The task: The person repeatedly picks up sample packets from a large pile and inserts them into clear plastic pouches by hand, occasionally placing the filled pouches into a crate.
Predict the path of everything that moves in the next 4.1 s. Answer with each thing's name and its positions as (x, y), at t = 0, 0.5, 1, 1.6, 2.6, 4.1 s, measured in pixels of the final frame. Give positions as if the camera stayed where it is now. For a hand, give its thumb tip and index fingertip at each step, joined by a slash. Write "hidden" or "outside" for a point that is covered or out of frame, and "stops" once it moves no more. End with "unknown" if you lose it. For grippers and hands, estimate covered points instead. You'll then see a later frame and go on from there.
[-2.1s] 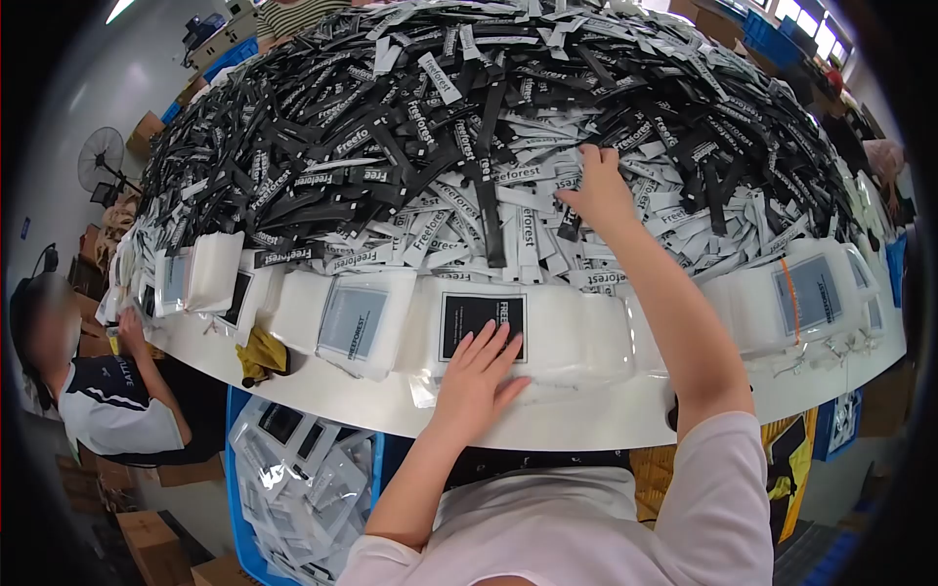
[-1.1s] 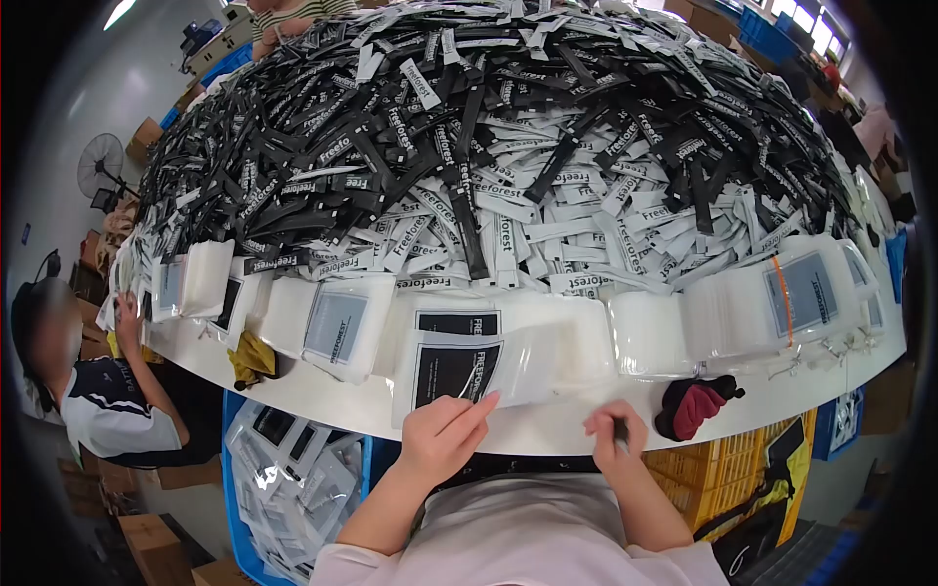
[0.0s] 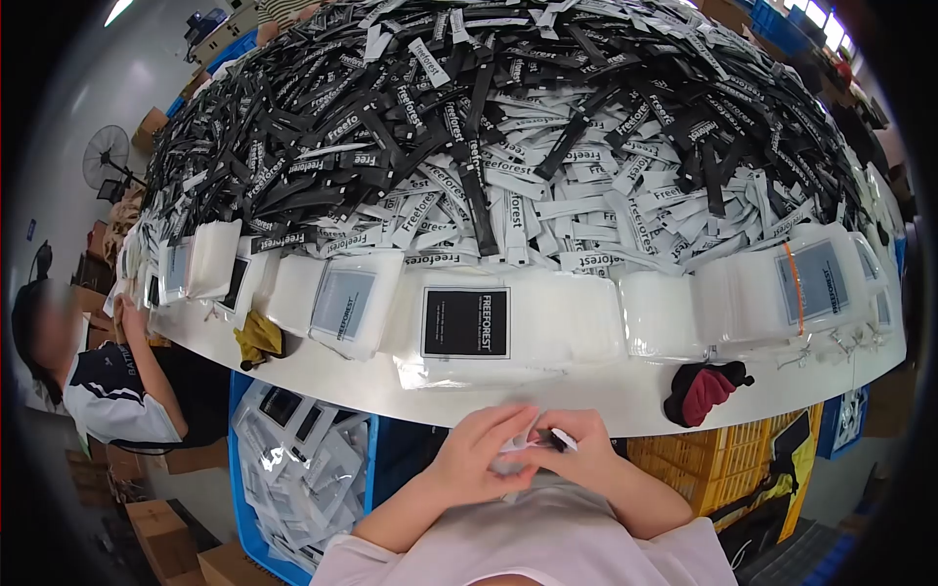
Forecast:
clear pouch with black label: (513, 447) (518, 430) (522, 452) (522, 429) (333, 448) hidden
black and white sample packets: (560, 438) (619, 403) (596, 390) hidden hidden hidden
left hand: (530, 464)/(529, 406) (525, 460)/(511, 384) (541, 480)/(515, 402) (542, 469)/(520, 385) (338, 468)/(339, 447) (505, 367)/(507, 345)
right hand: (517, 447)/(525, 437) (591, 411)/(585, 405) (603, 367)/(555, 348) (530, 466)/(530, 442) (534, 246)/(531, 227) (642, 370)/(632, 381)

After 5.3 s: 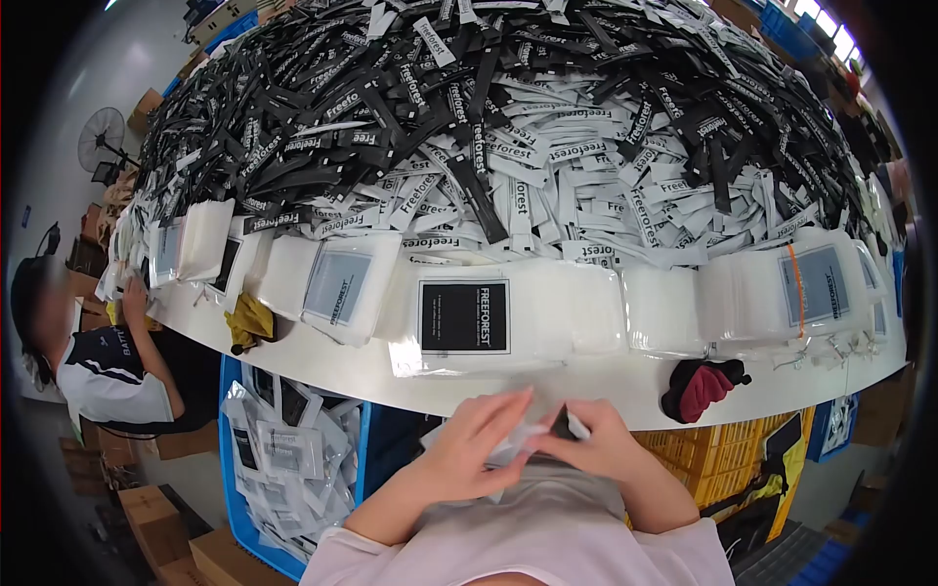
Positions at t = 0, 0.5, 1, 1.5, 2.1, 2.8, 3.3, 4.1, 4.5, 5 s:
clear pouch with black label: (506, 444) (498, 424) (507, 419) (520, 428) (312, 448) hidden hidden hidden hidden hidden
clear pouch with black label: (498, 315) (498, 315) (498, 315) (498, 315) (498, 315) (498, 315) (499, 340) (518, 367) (500, 370) (505, 369)
black and white sample packets: hidden hidden hidden hidden hidden (549, 168) (644, 378) (595, 389) (566, 395) (573, 388)
left hand: (516, 459)/(520, 388) (531, 433)/(504, 358) (532, 443)/(534, 375) (515, 424)/(510, 382) (338, 473)/(326, 435) (500, 361)/(508, 329) (523, 383)/(543, 354) (335, 435)/(292, 426) (320, 495)/(287, 497) (305, 514)/(279, 523)
right hand: (530, 451)/(539, 423) (543, 431)/(514, 398) (528, 448)/(531, 427) (540, 418)/(544, 400) (617, 246)/(614, 238) (533, 174)/(539, 160) (618, 376)/(616, 382) (556, 385)/(568, 359) (521, 399)/(539, 370) (531, 390)/(546, 363)

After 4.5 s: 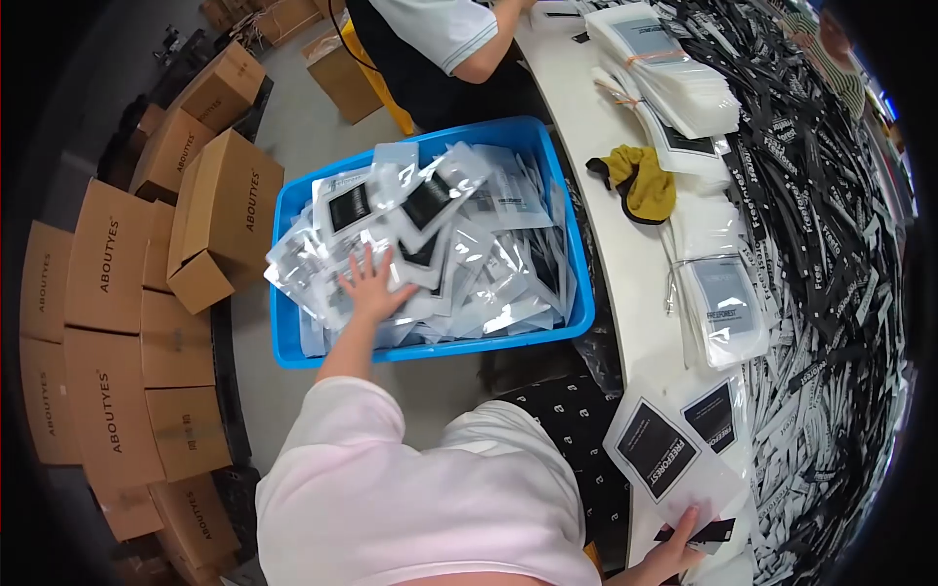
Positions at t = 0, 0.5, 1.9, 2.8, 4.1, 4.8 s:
clear pouch with black label: (671, 460) (672, 465) (657, 477) (654, 498) (669, 492) (670, 505)
black and white sample packets: (698, 533) (699, 533) (678, 544) (670, 531) hidden hidden
left hand: (416, 290)/(389, 249) (390, 287)/(358, 257) (418, 246)/(392, 213) (647, 514)/(703, 497) (661, 517)/(726, 439) (677, 522)/(725, 469)
right hand: (688, 506)/(700, 502) (692, 508)/(704, 503) (675, 519)/(687, 514) (657, 526)/(668, 512) (686, 531)/(698, 520) (693, 530)/(713, 520)

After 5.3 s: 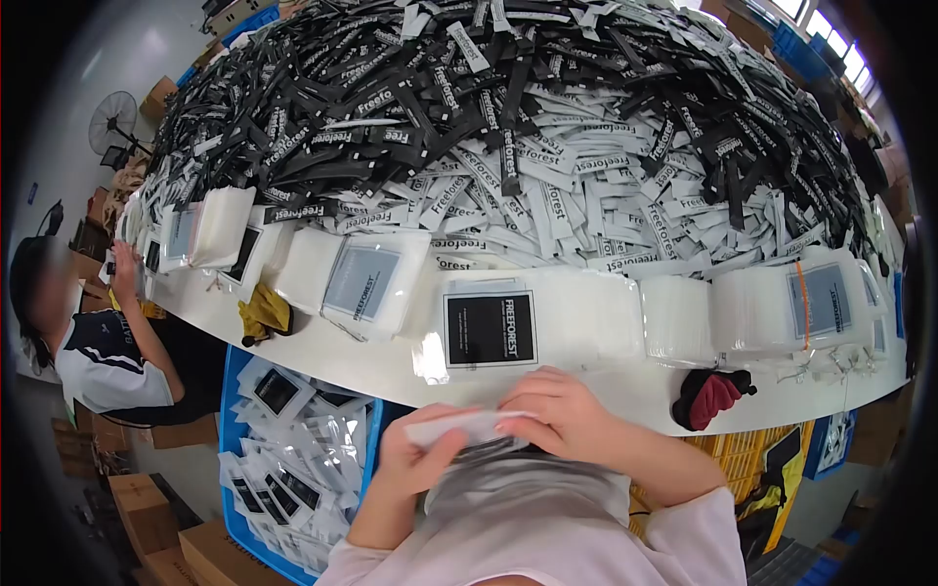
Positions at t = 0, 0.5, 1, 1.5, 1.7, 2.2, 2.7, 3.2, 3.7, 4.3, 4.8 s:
clear pouch with black label: (472, 434) (295, 438) (295, 438) hidden hidden hidden hidden hidden hidden hidden hidden
clear pouch with black label: (520, 325) (520, 325) (520, 325) (519, 325) (520, 337) (540, 370) (539, 442) (522, 414) (525, 420) (530, 424) (517, 430)
black and white sample packets: hidden (518, 134) (570, 143) (674, 396) (690, 427) (659, 375) (584, 435) (640, 381) (594, 401) hidden hidden
left hand: (457, 435)/(467, 417) (360, 494)/(341, 445) (531, 398)/(538, 351) (528, 369)/(536, 347) (523, 380)/(537, 360) (550, 425)/(568, 405) (541, 458)/(557, 391) (537, 443)/(517, 361) (549, 452)/(501, 362) (546, 456)/(522, 359) (503, 416)/(511, 404)
right hand: (503, 430)/(503, 417) (520, 146)/(529, 135) (564, 156)/(576, 148) (664, 374)/(661, 368) (684, 414)/(685, 403) (630, 377)/(624, 385) (542, 448)/(555, 427) (650, 378)/(632, 365) (578, 393)/(538, 361) (552, 446)/(555, 429) (537, 417)/(533, 407)

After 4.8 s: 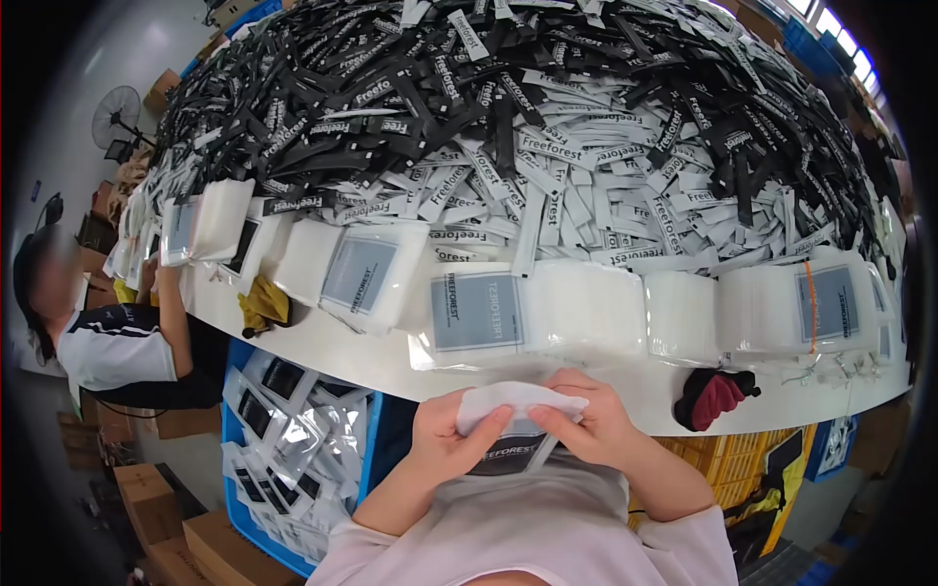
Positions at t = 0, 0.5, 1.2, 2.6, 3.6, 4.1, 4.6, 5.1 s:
clear pouch with black label: (513, 428) (317, 437) (314, 438) (314, 438) hidden hidden hidden hidden
clear pouch with grey label: (510, 311) (510, 311) (510, 311) (495, 417) (510, 416) (514, 417) (517, 420) (467, 426)
black and white sample packets: hidden hidden (676, 211) (596, 422) (615, 387) (525, 405) hidden hidden
left hand: (498, 414)/(506, 402) (332, 461)/(312, 424) (515, 368)/(522, 336) (568, 439)/(568, 388) (546, 439)/(498, 361) (539, 443)/(484, 348) (533, 442)/(501, 345) (453, 424)/(464, 408)
right hand: (533, 417)/(528, 406) (526, 234)/(503, 230) (625, 204)/(631, 192) (565, 418)/(580, 403) (645, 370)/(574, 360) (539, 433)/(546, 378) (547, 431)/(538, 415) (496, 422)/(501, 409)

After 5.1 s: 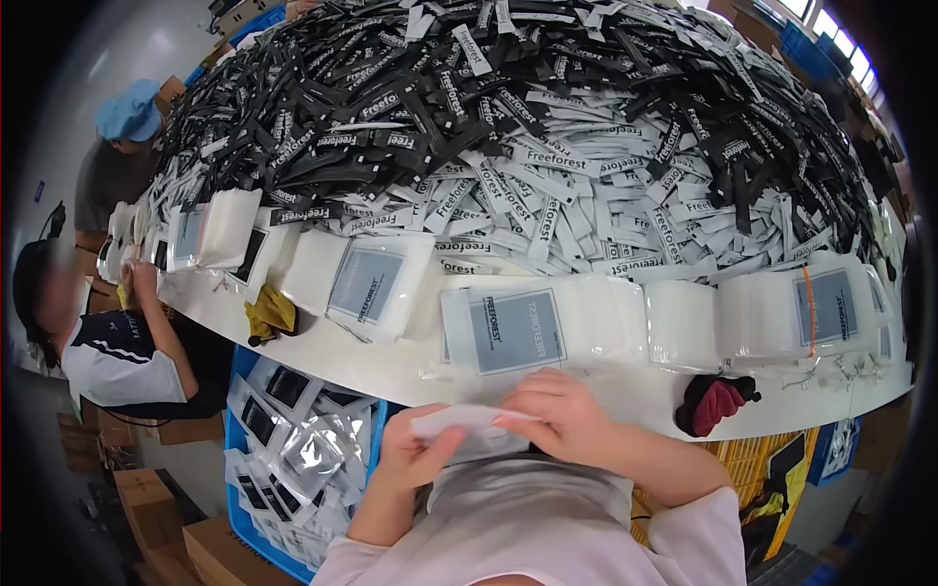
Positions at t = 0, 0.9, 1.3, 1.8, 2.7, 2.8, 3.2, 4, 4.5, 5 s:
clear pouch with grey label: (472, 432) (441, 430) (287, 475) hidden hidden hidden hidden hidden hidden hidden
clear pouch with grey label: (542, 325) (542, 325) (542, 325) (542, 325) (542, 325) (542, 325) (539, 328) (537, 456) (530, 430) (541, 436)
black and white sample packets: hidden hidden (513, 166) (446, 149) (672, 384) (688, 416) (668, 405) (582, 450) (648, 403) (622, 420)
left hand: (459, 430)/(470, 415) (418, 417)/(418, 410) (291, 470)/(283, 459) (218, 541)/(275, 510) unknown
right hand: (501, 428)/(506, 415) (445, 414)/(448, 403) (515, 176)/(516, 160) (444, 166)/(438, 137) (657, 368)/(659, 368) (710, 427)/(692, 395) (642, 390)/(642, 402) (546, 465)/(550, 440) (657, 386)/(632, 389) (589, 423)/(585, 366)

